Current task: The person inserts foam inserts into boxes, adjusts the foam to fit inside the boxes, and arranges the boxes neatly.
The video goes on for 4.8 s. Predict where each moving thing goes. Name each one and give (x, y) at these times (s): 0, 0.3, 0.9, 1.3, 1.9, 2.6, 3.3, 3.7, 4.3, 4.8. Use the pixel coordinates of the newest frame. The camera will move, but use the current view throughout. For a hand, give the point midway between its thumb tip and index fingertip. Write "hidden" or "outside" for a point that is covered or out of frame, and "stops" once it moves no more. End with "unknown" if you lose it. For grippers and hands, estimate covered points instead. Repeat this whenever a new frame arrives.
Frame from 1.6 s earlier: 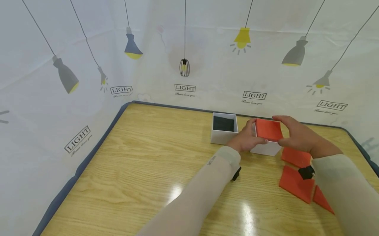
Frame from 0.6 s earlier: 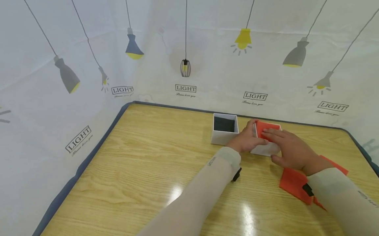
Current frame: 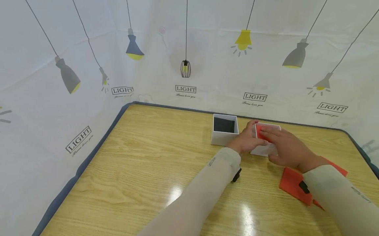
right hand: (261, 142) (260, 143) (265, 146) (264, 144) (279, 143) (302, 156) (309, 168) (310, 169) (303, 175) (299, 181)

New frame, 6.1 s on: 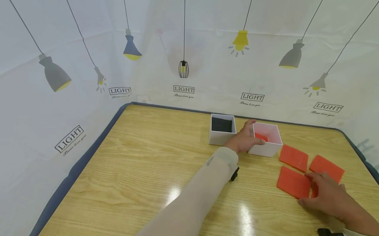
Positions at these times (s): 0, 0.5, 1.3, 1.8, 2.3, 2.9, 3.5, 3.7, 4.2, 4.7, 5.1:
red foam square: (294, 183) (296, 179) (301, 168) (296, 160) (289, 146) (280, 134) (272, 131) (271, 130) (267, 130) stops
right hand: (296, 182) (298, 176) (303, 165) (298, 157) (291, 144) (282, 133) (275, 128) (274, 127) (272, 129) (267, 137) (261, 139)

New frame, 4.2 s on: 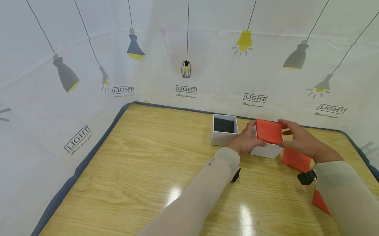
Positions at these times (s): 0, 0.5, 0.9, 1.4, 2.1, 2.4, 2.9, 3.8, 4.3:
right hand: (274, 130) (269, 138) (263, 140) (257, 140) (260, 140) (260, 139) (261, 143) (263, 143) (265, 143)

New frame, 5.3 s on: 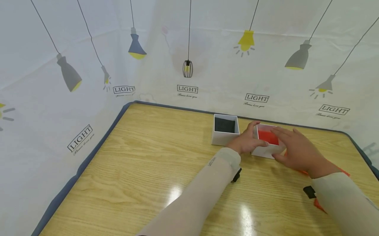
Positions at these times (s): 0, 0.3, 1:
right hand: (268, 141) (278, 144) (313, 161)

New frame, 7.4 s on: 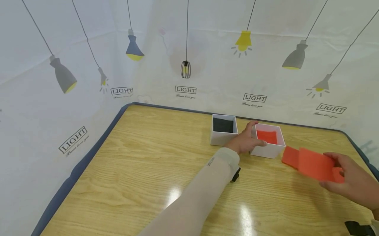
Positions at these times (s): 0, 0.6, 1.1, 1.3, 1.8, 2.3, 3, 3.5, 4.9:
red foam square: (317, 165) (296, 148) (286, 137) (282, 134) (273, 132) (271, 132) (270, 132) stops
right hand: (314, 163) (295, 147) (285, 137) (281, 134) (273, 132) (271, 132) (268, 144) (266, 146) (264, 144)

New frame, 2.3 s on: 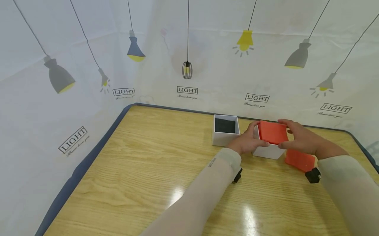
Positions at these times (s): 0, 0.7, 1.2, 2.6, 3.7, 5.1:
right hand: (273, 132) (271, 145) (268, 147) (266, 145) (265, 148) (318, 146)

